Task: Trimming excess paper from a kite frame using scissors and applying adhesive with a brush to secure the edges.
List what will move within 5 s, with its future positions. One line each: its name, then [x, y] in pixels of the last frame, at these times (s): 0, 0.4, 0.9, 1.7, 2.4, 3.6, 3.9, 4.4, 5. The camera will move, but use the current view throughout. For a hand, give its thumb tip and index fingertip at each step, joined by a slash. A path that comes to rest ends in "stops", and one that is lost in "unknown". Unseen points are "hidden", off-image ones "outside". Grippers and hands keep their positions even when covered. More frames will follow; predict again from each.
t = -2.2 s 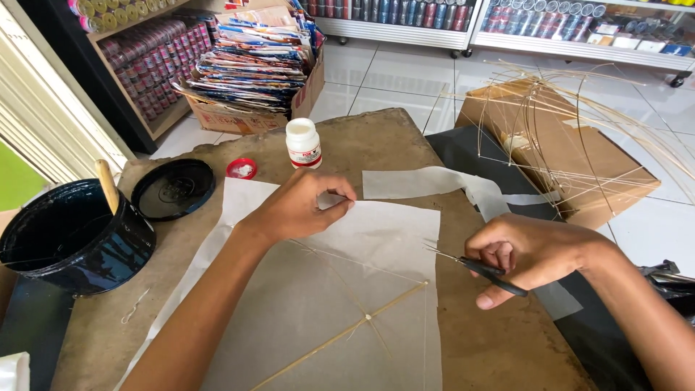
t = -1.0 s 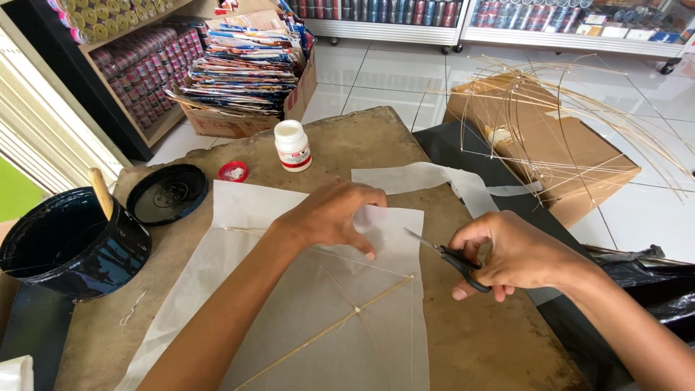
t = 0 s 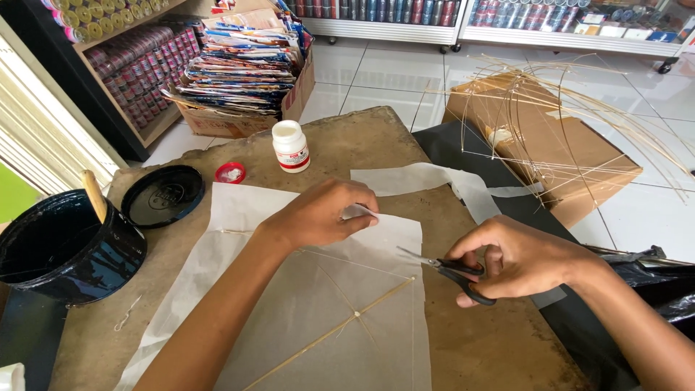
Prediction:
black-handled scissors: [448, 268] [452, 270] [468, 272] [457, 273] [452, 271] [452, 272] [452, 271] [449, 268] [441, 266]
left hand: [373, 220]/[372, 224] [373, 216]/[375, 218] [373, 212]/[378, 217] [372, 210]/[376, 216] [373, 208]/[377, 213] [372, 209]/[376, 213] [373, 209]/[377, 212] [365, 209]/[379, 212] [366, 209]/[379, 212]
right hand: [456, 305]/[453, 291] [462, 306]/[456, 280] [478, 305]/[491, 290] [465, 302]/[473, 286] [459, 301]/[472, 285] [462, 302]/[471, 285] [461, 300]/[471, 284] [453, 299]/[474, 283] [448, 296]/[468, 278]

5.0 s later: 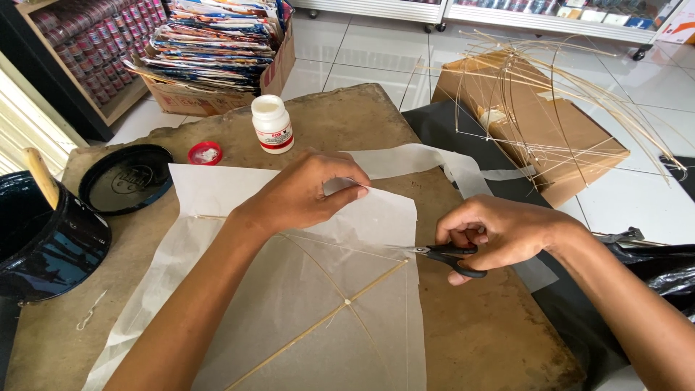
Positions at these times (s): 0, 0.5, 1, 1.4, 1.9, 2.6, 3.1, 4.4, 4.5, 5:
black-handled scissors: [437, 252] [430, 256] [414, 257] [410, 260] [403, 260] [399, 264] [404, 264] [467, 228] [478, 213] [426, 228]
white paper kite with bamboo frame: [290, 285] [294, 284] [298, 284] [302, 283] [302, 284] [302, 283] [304, 280] [299, 282] [293, 281] [293, 281]
left hand: [359, 192]/[373, 196] [365, 192]/[370, 195] [363, 190]/[368, 193] [363, 190]/[365, 194] [364, 191]/[366, 194] [363, 191]/[366, 193] [362, 191]/[365, 193] [361, 188]/[360, 183] [358, 196]/[359, 198] [353, 233]/[355, 232]
right hand: [444, 283]/[464, 264] [450, 283]/[454, 269] [441, 278]/[447, 265] [443, 278]/[448, 264] [433, 277]/[434, 264] [429, 278]/[430, 263] [429, 277]/[437, 264] [474, 252]/[478, 233] [468, 241]/[480, 227] [409, 256]/[419, 231]

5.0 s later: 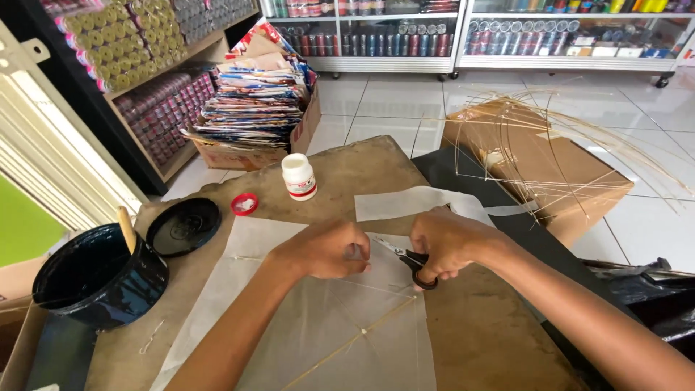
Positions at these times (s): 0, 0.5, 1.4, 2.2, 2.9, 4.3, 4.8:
black-handled scissors: [406, 257] [395, 267] [361, 273] stops
round black paint tub lid: [184, 226] [184, 226] [174, 222] [181, 213] [175, 202] [122, 181] [29, 220]
left hand: [365, 268]/[367, 267] [347, 267]/[352, 268] [198, 259]/[201, 252] [196, 248]/[199, 242] [194, 210]/[198, 207] [197, 206]/[135, 144] [112, 252]/[32, 170]
right hand: [418, 288]/[426, 265] [417, 289]/[422, 266] [221, 224]/[217, 224] [228, 220]/[218, 214] [230, 197]/[219, 195] [188, 188]/[202, 170] [153, 220]/[150, 201]

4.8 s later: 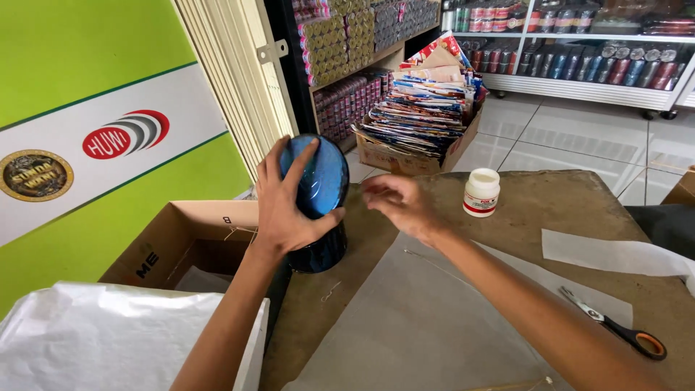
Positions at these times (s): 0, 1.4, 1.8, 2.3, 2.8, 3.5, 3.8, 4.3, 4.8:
round black paint tub lid: [315, 177] [311, 194] [315, 193] [316, 200] [315, 201] [313, 202] [315, 201] [312, 204] [304, 210]
wooden-handled foam brush: hidden [353, 185] [358, 187] [359, 191] [359, 193] [369, 190] [373, 187] [374, 188] [388, 171]
left hand: [340, 216]/[316, 141] [324, 223]/[317, 169] [327, 224]/[319, 166] [331, 230]/[320, 173] [331, 232]/[318, 175] [328, 233]/[314, 178] [325, 235]/[313, 174] [322, 235]/[313, 177] [318, 241]/[306, 171]
right hand: [363, 199]/[362, 183] [353, 185]/[357, 173] [361, 186]/[365, 175] [362, 189]/[364, 179] [364, 188]/[367, 180] [387, 175]/[387, 176] [390, 173]/[391, 177] [391, 172]/[394, 180] [416, 157]/[416, 161]

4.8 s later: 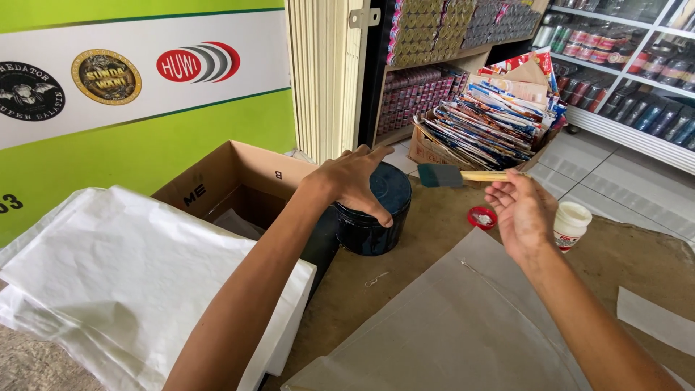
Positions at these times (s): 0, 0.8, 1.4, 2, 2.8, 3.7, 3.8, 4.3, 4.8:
wooden-handled foam brush: [469, 176] [419, 183] [404, 181] [401, 184] stops
left hand: [391, 227]/[391, 150] [395, 230]/[382, 149] [390, 230]/[383, 147] [392, 233]/[380, 159] [393, 230]/[381, 163] [388, 233]/[376, 170] [387, 233]/[375, 170] stops
right hand: [510, 170]/[508, 174] [447, 175]/[446, 183] [433, 174]/[433, 183] [428, 175]/[430, 183] [407, 187]/[424, 183] [398, 190]/[421, 186] [398, 190]/[419, 185] [398, 191]/[414, 187] [399, 190]/[412, 188]

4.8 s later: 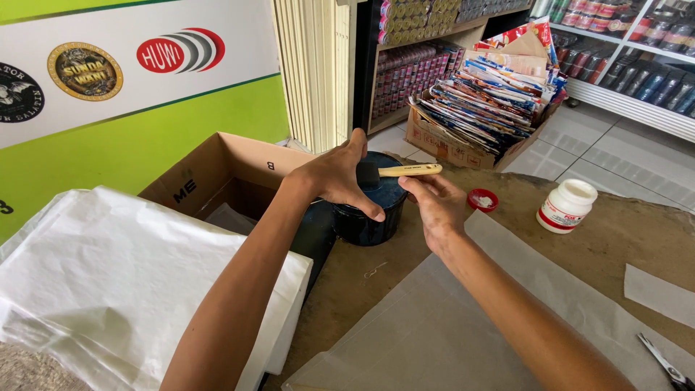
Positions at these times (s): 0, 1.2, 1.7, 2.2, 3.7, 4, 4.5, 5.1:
black-handled scissors: [666, 364] [666, 364] [666, 364] [666, 364] outside outside outside outside
white paper kite with bamboo frame: [465, 335] [465, 335] [465, 335] [465, 335] [486, 351] [484, 352] [490, 356] [497, 353]
left hand: [384, 223]/[364, 159] [380, 226]/[371, 146] [401, 210]/[394, 156] [467, 211]/[461, 203] [641, 343]/[651, 317] [623, 317]/[642, 303] [648, 321]/[653, 313] [667, 311]/[662, 317]
right hand: [396, 176]/[410, 173] [403, 174]/[415, 175] [416, 176]/[417, 185] [461, 198]/[455, 214] outside outside outside outside

